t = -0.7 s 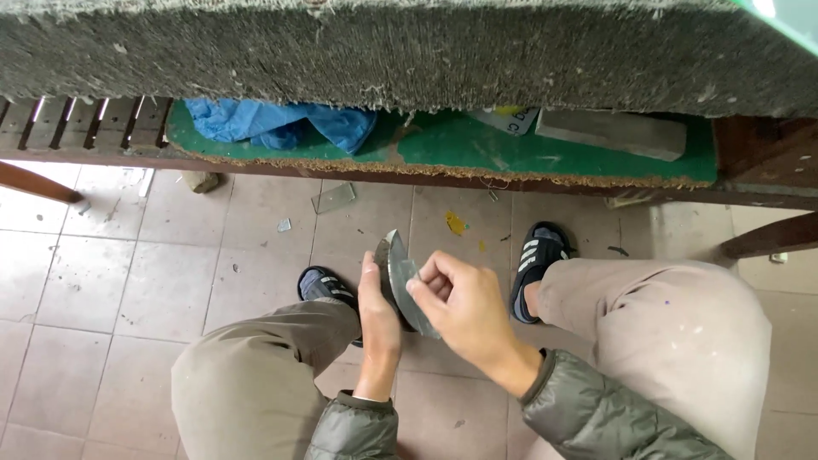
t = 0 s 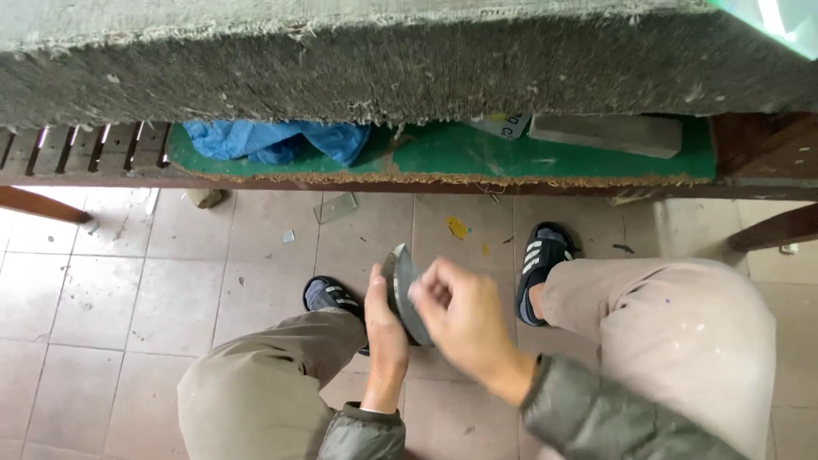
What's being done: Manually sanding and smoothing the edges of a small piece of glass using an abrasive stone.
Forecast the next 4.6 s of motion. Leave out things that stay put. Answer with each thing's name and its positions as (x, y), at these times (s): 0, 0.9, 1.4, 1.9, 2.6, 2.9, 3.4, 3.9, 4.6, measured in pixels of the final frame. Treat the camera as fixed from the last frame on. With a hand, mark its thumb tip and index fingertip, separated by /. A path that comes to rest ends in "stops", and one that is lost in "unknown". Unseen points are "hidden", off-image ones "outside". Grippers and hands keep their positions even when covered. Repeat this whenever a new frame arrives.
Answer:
gray half-round abrasive stone: (405, 294) (415, 302) (412, 298) (407, 296) (421, 301) (424, 301) (418, 301) (414, 299) (403, 294)
small rectangular glass piece: (417, 296) (426, 281) (434, 254) (444, 266) (433, 274) (432, 272) (429, 269) (443, 256) (434, 270)
left hand: (378, 280)/(378, 266) (383, 268)/(393, 253) (380, 273)/(404, 266) (375, 271)/(405, 269) (389, 268)/(396, 254) (389, 283)/(410, 259) (383, 284)/(400, 257) (378, 280)/(386, 258) (366, 277)/(392, 264)
right hand: (412, 288)/(420, 297) (425, 266)/(428, 274) (438, 241)/(437, 248) (439, 244)/(434, 265) (427, 258)/(441, 290) (430, 252)/(444, 286) (426, 249)/(445, 282) (434, 240)/(455, 272) (424, 257)/(431, 270)

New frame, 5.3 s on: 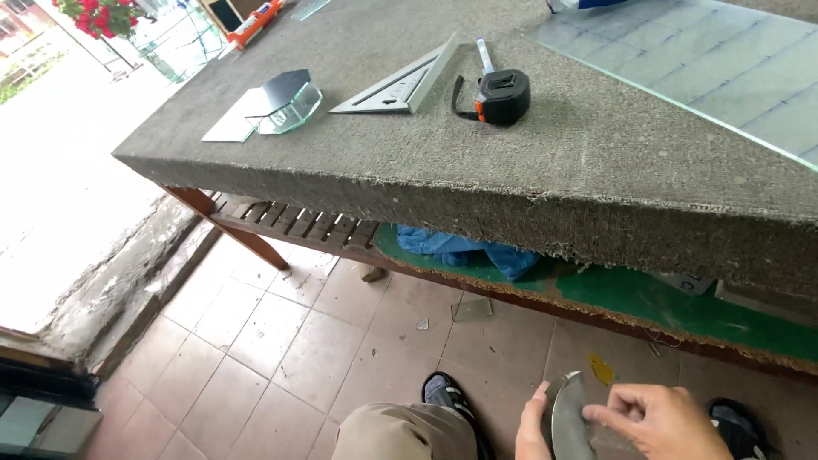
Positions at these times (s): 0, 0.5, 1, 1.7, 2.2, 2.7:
gray half-round abrasive stone: (569, 423) (563, 453) (561, 456) (520, 405) (531, 419) (532, 421)
small rectangular glass piece: (596, 423) (585, 426) (583, 439) (550, 447) (558, 444) (566, 434)
left hand: (551, 404)/(553, 382) (539, 395)/(558, 390) (545, 402)/(576, 413) (490, 382)/(520, 384) (503, 392)/(520, 377) (502, 388)/(532, 389)
right hand: (588, 411)/(630, 425) (564, 409)/(627, 425) (556, 429)/outside (555, 457)/(545, 432) (557, 452)/(548, 427) (559, 438)/(546, 415)

